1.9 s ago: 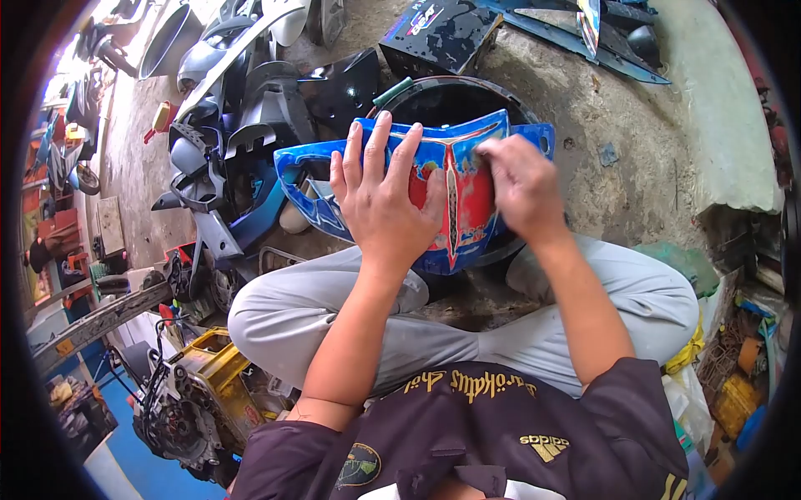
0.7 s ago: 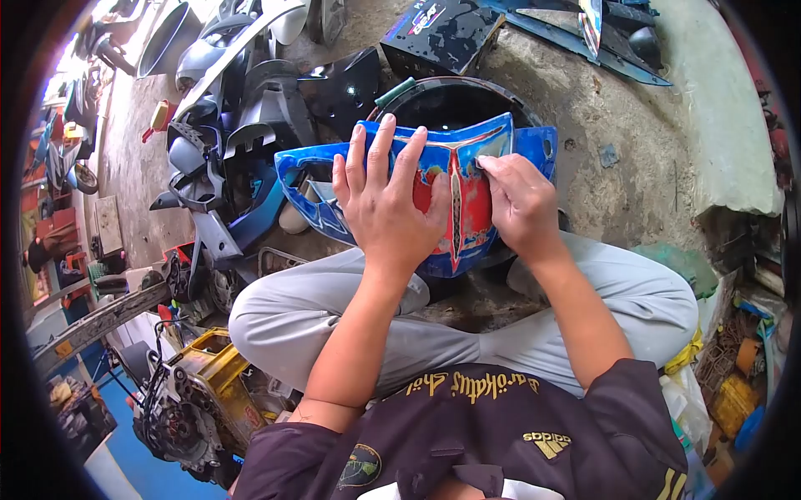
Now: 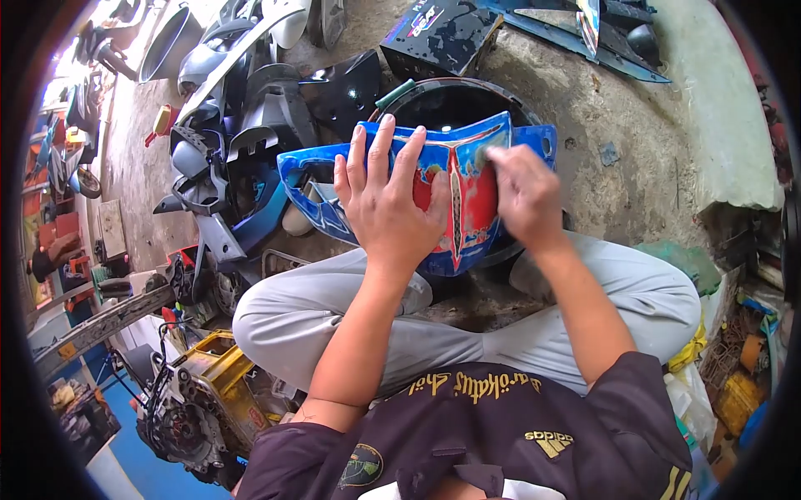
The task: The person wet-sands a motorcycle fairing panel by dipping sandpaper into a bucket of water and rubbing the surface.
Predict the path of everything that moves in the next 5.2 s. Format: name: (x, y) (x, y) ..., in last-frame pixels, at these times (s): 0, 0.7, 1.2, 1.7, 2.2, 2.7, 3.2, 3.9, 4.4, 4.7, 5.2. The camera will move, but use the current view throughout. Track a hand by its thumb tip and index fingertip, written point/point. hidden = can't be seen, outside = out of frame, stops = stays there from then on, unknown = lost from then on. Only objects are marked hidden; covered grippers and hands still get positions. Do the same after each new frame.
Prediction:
small piece of sandpaper: (486, 155) (501, 147) (505, 147) (502, 153) (493, 147) (504, 146) (505, 141) (490, 152) (476, 173) (497, 151) (491, 159)
right hand: (505, 160)/(495, 147) (507, 163)/(499, 148) (513, 160)/(506, 144) (509, 166)/(500, 152) (501, 162)/(495, 147) (507, 159)/(500, 145) (506, 158)/(498, 145) (499, 161)/(492, 149) (494, 180)/(486, 162) (502, 171)/(496, 150) (497, 178)/(489, 159)

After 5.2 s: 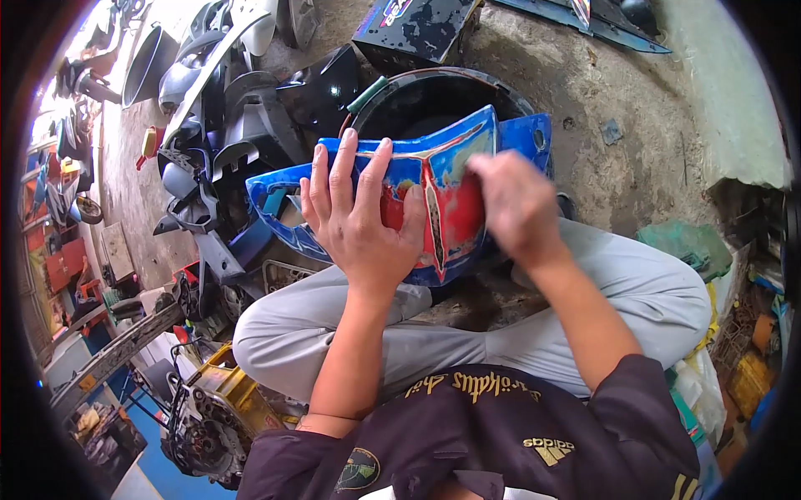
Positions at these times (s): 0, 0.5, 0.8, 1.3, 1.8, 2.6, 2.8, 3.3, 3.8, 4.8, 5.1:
small piece of sandpaper: (472, 164) (462, 173) (477, 151) (463, 161) (450, 179) (453, 180) (479, 154) (502, 134) (493, 138) (496, 169) (489, 184)
right hand: (481, 184)/(470, 164) (483, 182)/(472, 162) (486, 168)/(474, 155) (485, 169)/(473, 152) (485, 168)/(473, 155) (475, 181)/(465, 170) (483, 167)/(473, 157) (502, 146)/(494, 138) (493, 161)/(484, 145) (495, 183)/(466, 160) (487, 197)/(449, 177)

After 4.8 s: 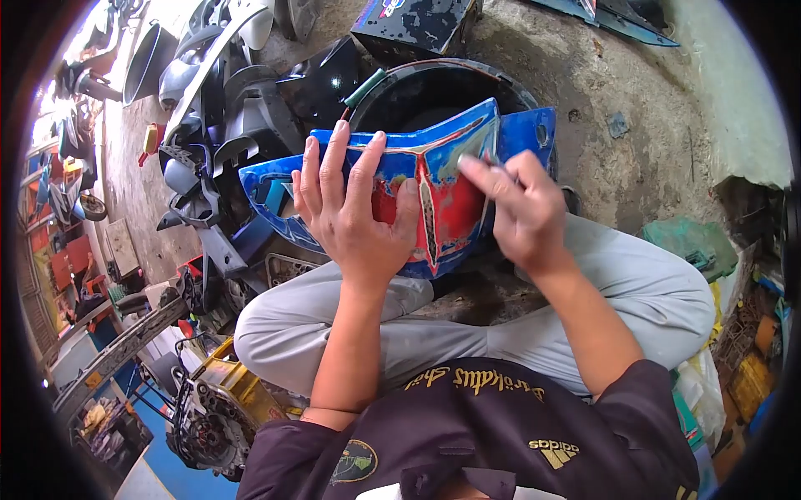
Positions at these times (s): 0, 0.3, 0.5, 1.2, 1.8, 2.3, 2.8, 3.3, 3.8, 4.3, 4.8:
blue and red motorcycle fairing panel: (418, 196) (415, 191) (414, 191) (416, 203) (415, 205) (417, 219) (417, 203) (416, 213) (400, 195) (359, 160) (383, 160)
small piece of sandpaper: (496, 165) (489, 181) (492, 178) (498, 166) (522, 133) (517, 171) (522, 93) (549, 110) (555, 109) (521, 150) (477, 188)
left hand: (404, 179)/(382, 137) (400, 175)/(377, 131) (399, 172)/(379, 130) (403, 181)/(378, 140) (383, 181)/(359, 116) (379, 200)/(361, 110) (403, 158)/(369, 76) (402, 193)/(374, 135) (380, 175)/(326, 157) (339, 142)/(284, 150) (370, 147)/(310, 118)
right hand: (495, 179)/(465, 156) (487, 193)/(447, 173) (491, 188)/(452, 165) (502, 174)/(504, 127) (528, 134)/(526, 110) (535, 145)/(530, 123) (500, 59)/(464, 36) (533, 76)/(507, 49) (529, 68)/(507, 48) (500, 137)/(498, 130) (471, 166)/(466, 155)

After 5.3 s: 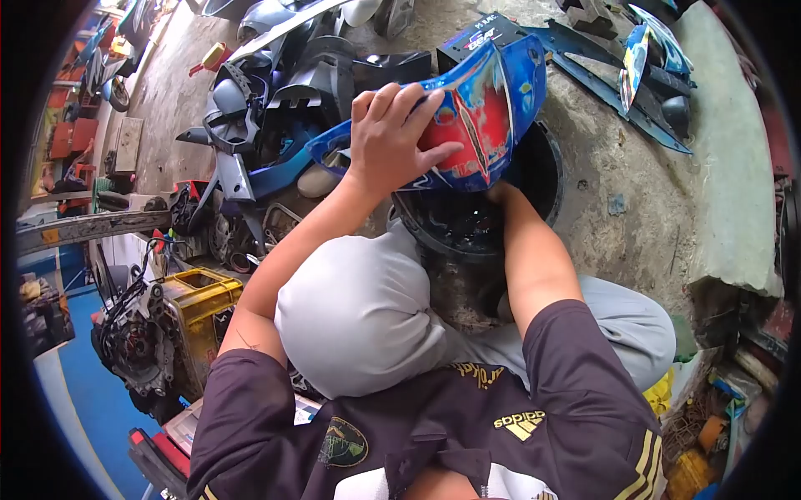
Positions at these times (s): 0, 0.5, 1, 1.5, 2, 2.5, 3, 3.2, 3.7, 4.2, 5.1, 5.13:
left hand: (455, 144)/(439, 98) (452, 146)/(430, 89) (446, 146)/(430, 87) (434, 149)/(429, 94) (430, 149)/(429, 97) (434, 141)/(430, 97) (436, 116)/(428, 93) (430, 106)/(425, 87) stops
right hand: (474, 186)/(473, 188) (519, 135)/(509, 144) (466, 108)/(474, 71) (463, 165)/(460, 101) (494, 135)/(498, 81) (479, 156)/(474, 107) (488, 137)/(491, 91) (481, 236)/(470, 198) (494, 203)/(499, 201) (479, 206)/(478, 217) (492, 133)/(499, 83) (486, 143)/(490, 92)

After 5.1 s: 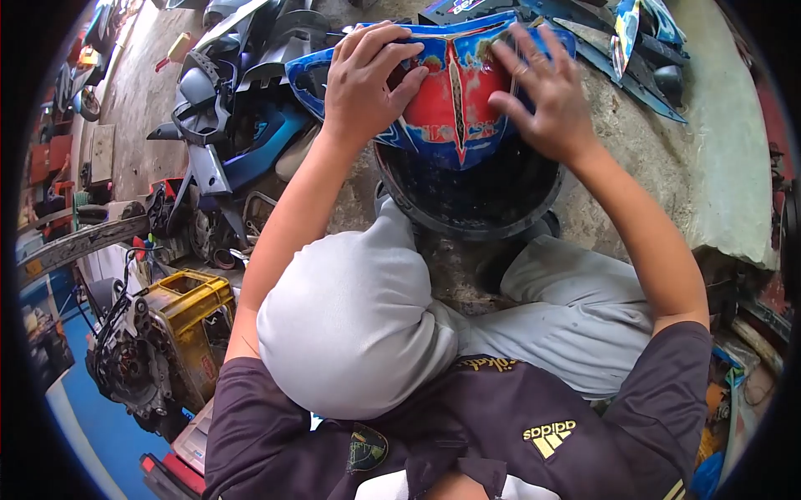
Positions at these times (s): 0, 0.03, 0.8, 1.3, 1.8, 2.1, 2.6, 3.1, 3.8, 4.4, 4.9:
left hand: (422, 71)/(418, 49) (422, 70)/(418, 49) (421, 69)/(416, 48) (421, 73)/(416, 52) (422, 76)/(419, 55) (436, 85)/(420, 58) (446, 98)/(422, 51) (413, 61)/(420, 47) (405, 60)/(420, 45) (409, 68)/(423, 54) (410, 72)/(423, 57)
right hand: (492, 99)/(499, 44) (486, 110)/(489, 53) (489, 78)/(480, 40) (487, 82)/(470, 49) (488, 86)/(478, 45) (488, 89)/(476, 53) (489, 89)/(488, 44) (498, 183)/(500, 174) (447, 185)/(450, 190) (494, 97)/(493, 129) (513, 73)/(510, 55)

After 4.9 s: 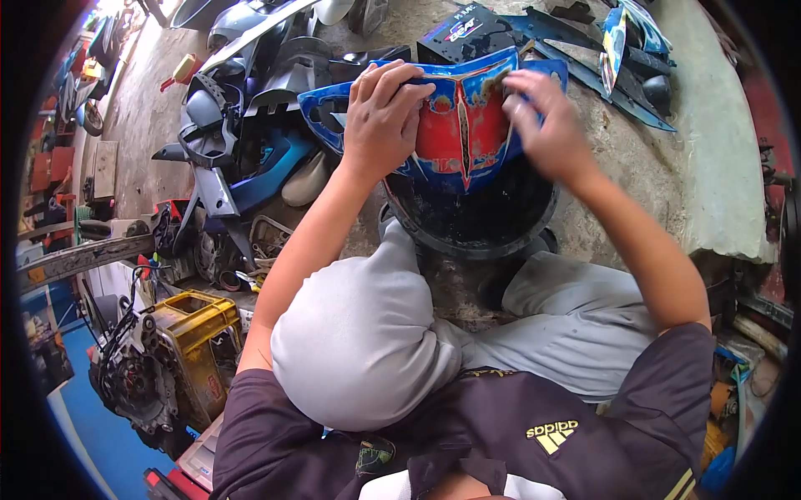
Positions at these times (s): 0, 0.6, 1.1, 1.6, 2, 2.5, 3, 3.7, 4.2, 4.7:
blue and red motorcycle fairing panel: (453, 121) (453, 113) (457, 110) (453, 107) stops
left hand: (415, 103)/(427, 89) (420, 108)/(427, 75) (432, 146)/(464, 66) (438, 151)/(460, 69) (443, 155)/(462, 88) (447, 157)/(431, 60) (446, 155)/(433, 61) (445, 159)/(422, 82) (447, 164)/(428, 80) (436, 153)/(435, 67)
right hand: (509, 102)/(506, 84) (504, 151)/(490, 109) (523, 149)/(511, 92) (533, 131)/(525, 97) (504, 127)/(505, 80) (512, 218)/(510, 206) (446, 217)/(454, 226) (505, 56)/(500, 53) (487, 124)/(485, 76) (496, 97)/(492, 56)

